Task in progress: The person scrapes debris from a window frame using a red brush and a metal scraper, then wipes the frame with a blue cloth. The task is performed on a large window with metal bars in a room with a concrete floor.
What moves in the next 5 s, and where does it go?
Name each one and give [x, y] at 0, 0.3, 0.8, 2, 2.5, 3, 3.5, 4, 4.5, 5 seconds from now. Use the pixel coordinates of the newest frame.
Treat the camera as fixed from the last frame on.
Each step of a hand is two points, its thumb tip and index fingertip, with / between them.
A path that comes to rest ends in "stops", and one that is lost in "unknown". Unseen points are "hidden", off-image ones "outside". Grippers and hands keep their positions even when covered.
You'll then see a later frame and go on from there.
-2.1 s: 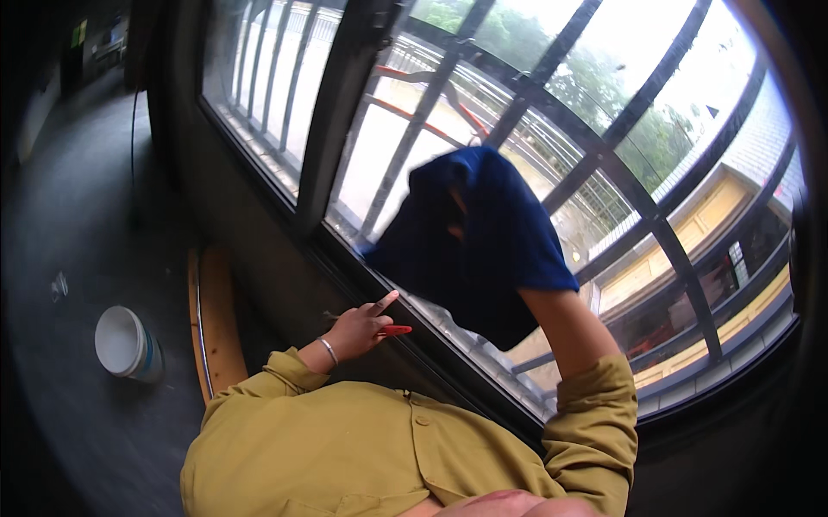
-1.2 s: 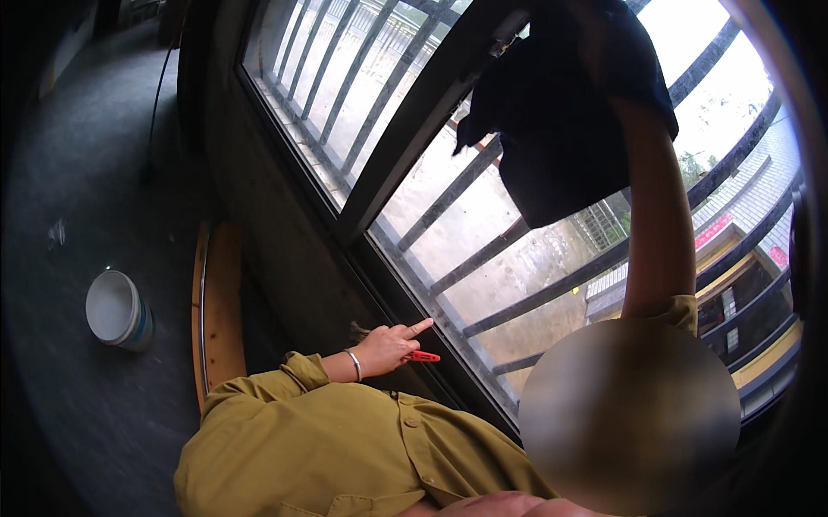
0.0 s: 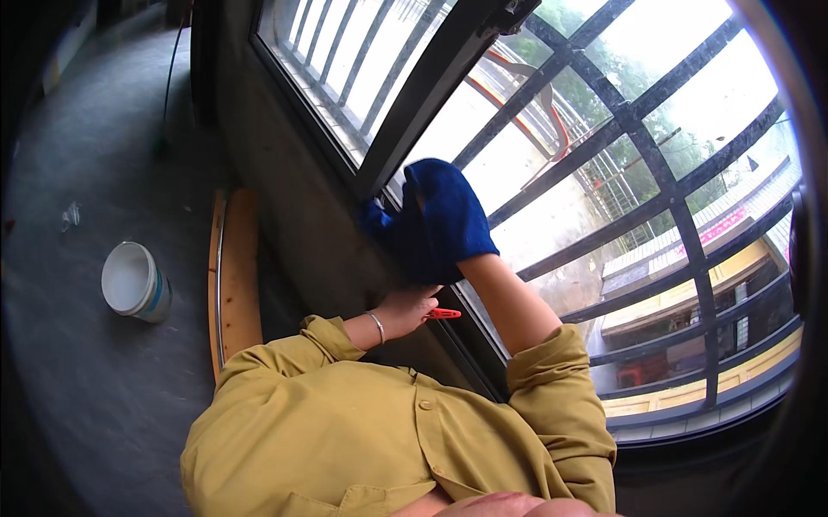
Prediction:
blue cloth: [431, 222] [472, 165] [435, 217] [715, 27] hidden [727, 122] hidden [743, 382] [750, 295] [772, 374]
red-handled brush: [428, 313] [424, 312] [432, 312] [417, 307] stops
left hand: [426, 314]/[425, 311] [423, 315]/[423, 311] [429, 313]/[427, 309] [418, 313]/[416, 309] [417, 314]/[414, 307] [411, 311]/[413, 306] [421, 305]/[424, 303] [411, 307]/[409, 305] stops
right hand: [419, 191]/[422, 167] [461, 127]/[477, 92] [417, 177]/[418, 161] unknown

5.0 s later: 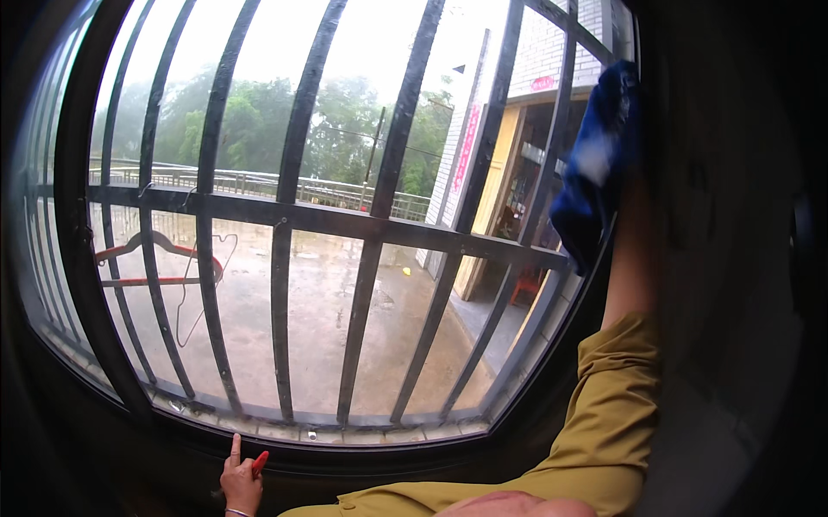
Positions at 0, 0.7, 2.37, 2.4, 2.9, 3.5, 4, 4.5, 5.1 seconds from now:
blue cloth: [599, 162] [270, 149] [381, 391] [383, 405] [564, 328] [453, 440] [441, 458] [541, 416] [580, 386]
right hand: [628, 127]/[636, 119] [254, 90]/[260, 42] [384, 365]/[389, 334] [373, 390]/[375, 359] [566, 295]/[588, 280] [461, 426]/[469, 412] [450, 452]/[445, 450] [567, 403]/[559, 390] [571, 359]/[574, 332]

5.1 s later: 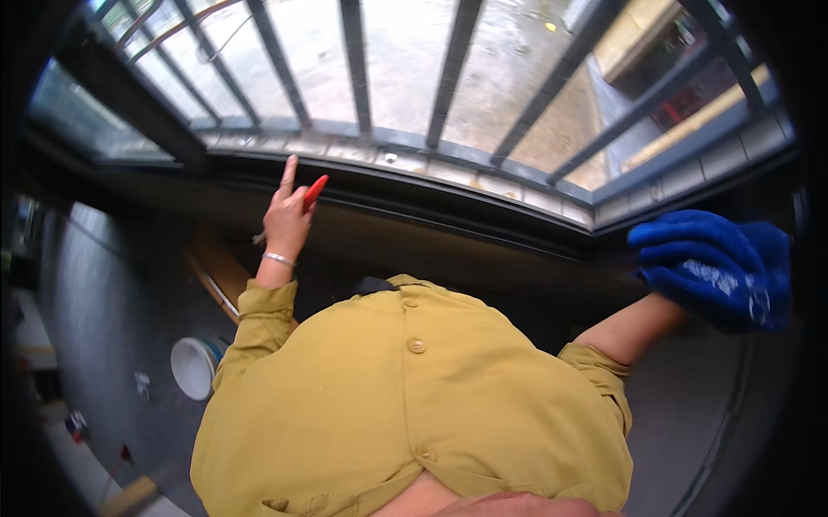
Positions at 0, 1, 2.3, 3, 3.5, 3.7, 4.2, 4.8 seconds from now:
blue cloth: [714, 269] [326, 155] [425, 185] [579, 270] [579, 286] [570, 263] [521, 274] [567, 292]
red-handled brush: [303, 204] [289, 243] [303, 291] [363, 279] [455, 269] [519, 284] [498, 282] [474, 262]
left hand: [308, 203]/[307, 194] [294, 233]/[282, 221] [305, 270]/[302, 271] [376, 261]/[373, 256] [488, 264]/[486, 250] [546, 302]/[557, 268] [518, 301]/[522, 288] [493, 281]/[509, 263]
right hand: [728, 227]/[742, 197] [312, 174]/[281, 171] [391, 202]/[392, 190] [632, 283]/[628, 263] [620, 287]/[608, 259] [568, 284]/[580, 264] [466, 295]/[474, 282] [554, 270]/[577, 256]

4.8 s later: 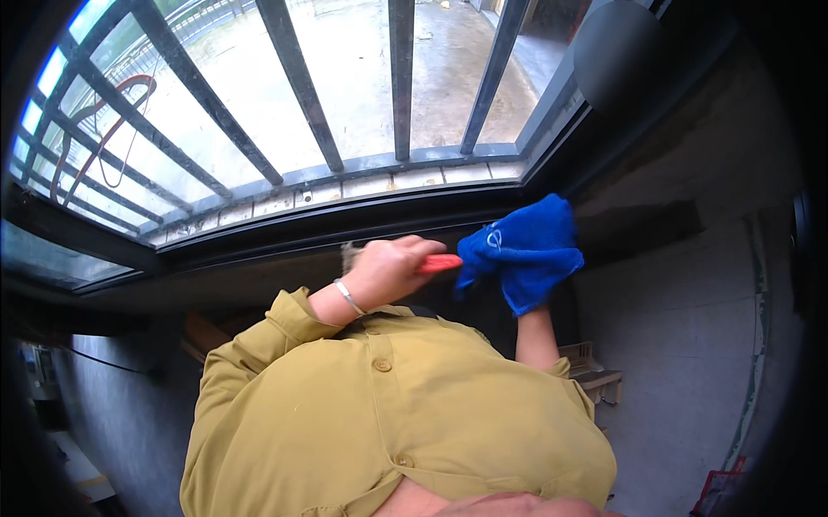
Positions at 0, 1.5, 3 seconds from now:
blue cloth: [524, 252] [508, 224] [398, 225]
red-handled brush: [406, 261] [308, 245] [321, 233]
left hand: [434, 271]/[441, 249] [332, 227]/[334, 228] [343, 218]/[347, 219]
right hand: [501, 235]/[519, 212] [497, 201]/[503, 201] [366, 224]/[375, 216]

